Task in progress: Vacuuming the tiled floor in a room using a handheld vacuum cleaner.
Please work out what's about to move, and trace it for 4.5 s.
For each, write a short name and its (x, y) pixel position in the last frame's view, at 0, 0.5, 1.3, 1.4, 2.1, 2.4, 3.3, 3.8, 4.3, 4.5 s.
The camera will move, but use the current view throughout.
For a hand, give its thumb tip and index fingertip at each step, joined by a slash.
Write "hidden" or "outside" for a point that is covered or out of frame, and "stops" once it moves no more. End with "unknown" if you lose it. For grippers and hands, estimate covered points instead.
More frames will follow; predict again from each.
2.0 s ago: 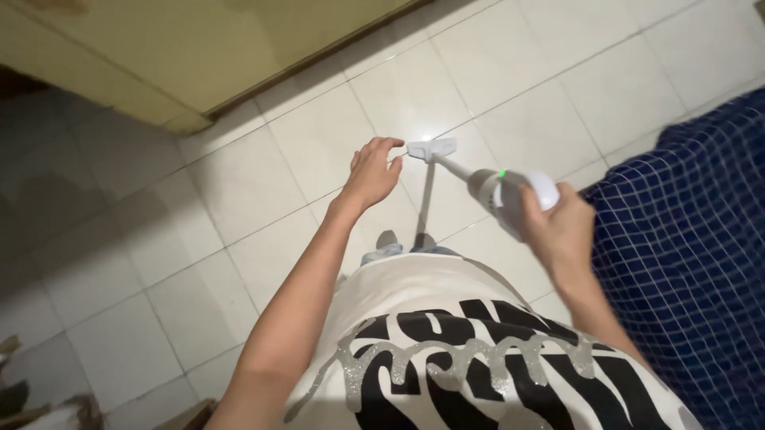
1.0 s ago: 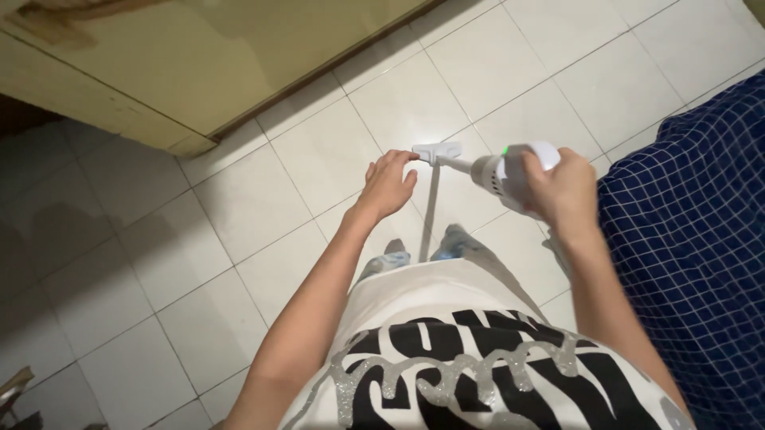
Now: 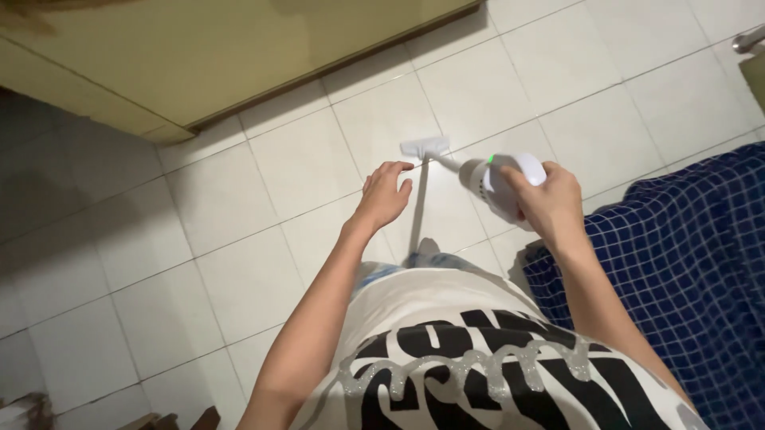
white handheld stick vacuum cleaner: (484, 178) (471, 110) (507, 157) (497, 132) (506, 180) (492, 126) (492, 122) (515, 123) (504, 151) (514, 119)
left hand: (408, 182)/(410, 168) (412, 176)/(414, 161) (431, 164)/(434, 151) (427, 162)/(431, 150) (416, 148)/(425, 136) (417, 149)/(428, 136) (419, 138)/(427, 125) (413, 150)/(426, 135) (402, 144)/(413, 129) (389, 151)/(400, 137)
right hand: (504, 169)/(522, 178) (490, 119)/(506, 123) (532, 161)/(543, 176) (521, 131)/(533, 144) (533, 175)/(545, 189) (503, 141)/(512, 155) (510, 119)/(510, 139) (538, 122)/(555, 140) (523, 157)/(534, 174) (528, 118)/(540, 141)

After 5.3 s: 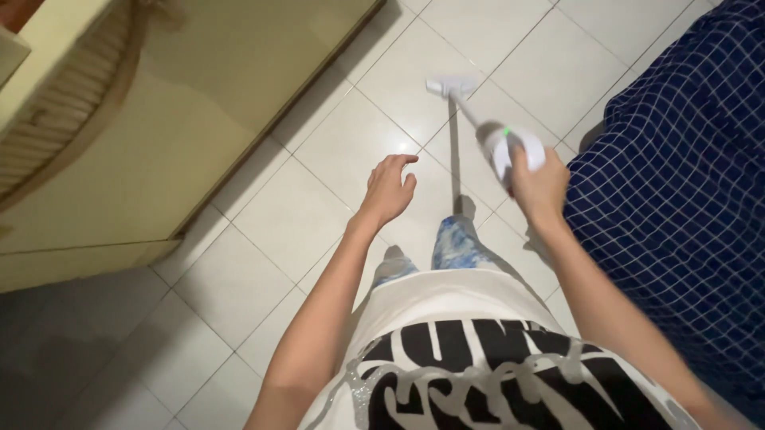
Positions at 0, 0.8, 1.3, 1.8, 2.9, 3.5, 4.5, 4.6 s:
white handheld stick vacuum cleaner: (495, 140) (577, 60) outside outside (518, 8) outside outside outside
left hand: (410, 176)/(415, 158) (469, 93)/(469, 78) (454, 73)/(452, 60) (437, 6)/outside (440, 14)/(447, 2) outside outside outside
right hand: (519, 147)/(529, 157) (620, 49)/(627, 60) outside outside/(574, 6) (540, 6)/(549, 30) outside outside outside

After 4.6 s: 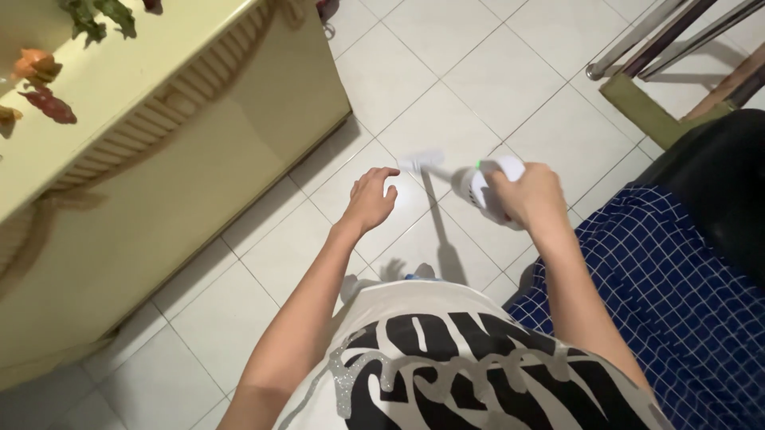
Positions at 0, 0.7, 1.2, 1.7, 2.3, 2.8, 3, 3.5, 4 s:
white handheld stick vacuum cleaner: (473, 185) (469, 150) (481, 210) (487, 159) (478, 182) (496, 164) (510, 203) (515, 132) (506, 161)
left hand: (392, 189)/(396, 174) (394, 197)/(399, 183) (403, 192)/(411, 178) (395, 201)/(402, 184) (406, 201)/(414, 182) (407, 201)/(414, 184) (425, 193)/(431, 176) (440, 175)/(447, 160) (450, 108)/(462, 97)
right hand: (488, 172)/(509, 188) (483, 153)/(502, 162) (497, 201)/(504, 218) (504, 165)/(512, 185) (483, 187)/(487, 193) (523, 164)/(509, 187) (535, 189)/(537, 210) (535, 138)/(548, 151) (518, 161)/(527, 190)

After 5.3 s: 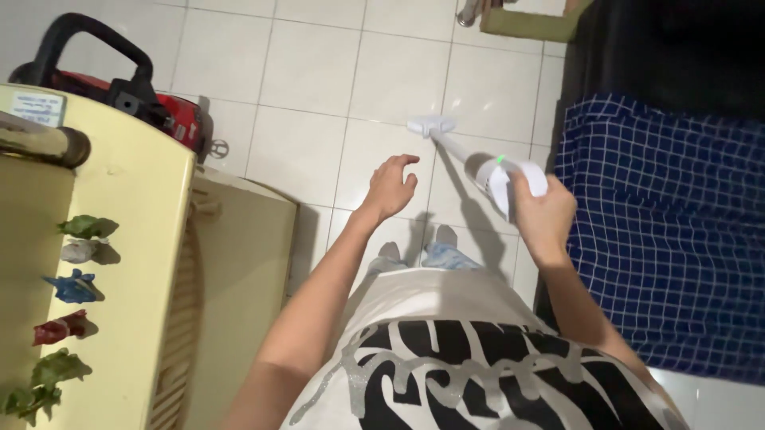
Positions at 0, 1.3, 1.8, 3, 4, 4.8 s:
white handheld stick vacuum cleaner: (488, 172) (488, 90) (527, 158) (528, 160) (554, 187) (572, 187)
left hand: (412, 177)/(415, 160) (428, 158)/(429, 141) (446, 150)/(449, 133) (449, 158)/(452, 140) (453, 148)/(456, 129) (473, 151)/(477, 135)
right hand: (514, 172)/(525, 179) (510, 99)/(525, 105) (546, 157)/(549, 168) (545, 157)/(545, 173) (574, 202)/(589, 197) (604, 182)/(606, 206)

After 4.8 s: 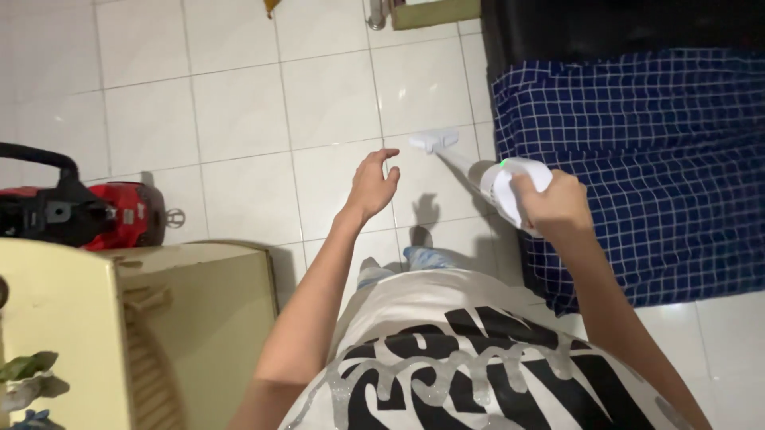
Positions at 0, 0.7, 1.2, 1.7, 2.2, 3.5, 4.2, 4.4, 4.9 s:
white handheld stick vacuum cleaner: (493, 180) (475, 110) (511, 199) (489, 112) (503, 170) (501, 226) (557, 298) (561, 307) (514, 269)
left hand: (395, 169)/(396, 152) (381, 183)/(380, 164) (398, 165)/(398, 146) (386, 180)/(384, 161) (391, 185)/(393, 167) (390, 230)/(392, 210) (456, 265)/(455, 244) (461, 277)/(460, 256) (451, 304)/(448, 282)
right hand: (516, 169)/(530, 188) (491, 106)/(510, 113) (540, 207)/(553, 197) (507, 106)/(527, 117) (531, 152)/(541, 177) (524, 229)/(529, 242) (577, 290)/(589, 312) (585, 303)/(590, 307) (526, 281)/(529, 295)

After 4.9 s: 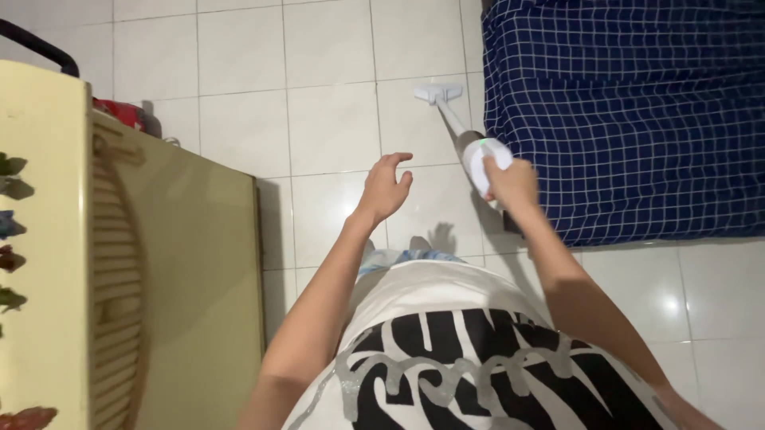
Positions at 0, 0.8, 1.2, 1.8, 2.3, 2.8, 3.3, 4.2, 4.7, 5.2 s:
white handheld stick vacuum cleaner: (475, 149) (451, 141) (453, 179) (424, 147) (461, 223) (430, 166) (486, 251) (458, 290) (436, 265) (452, 346)
left hand: (408, 174)/(409, 156) (378, 184)/(381, 166) (372, 182)/(377, 164) (362, 185)/(367, 167) (391, 183)/(394, 166) (399, 223)/(398, 203) (422, 231)/(420, 211) (385, 273)/(386, 252) (376, 299)/(379, 277) (396, 307)/(401, 284)
right hand: (484, 157)/(489, 180) (463, 146)/(469, 158) (469, 172)/(480, 205) (429, 158)/(432, 169) (483, 211)/(501, 218) (432, 183)/(438, 193) (488, 266)/(501, 257) (480, 280)/(490, 285) (452, 274)/(466, 268) (471, 346)/(492, 343)

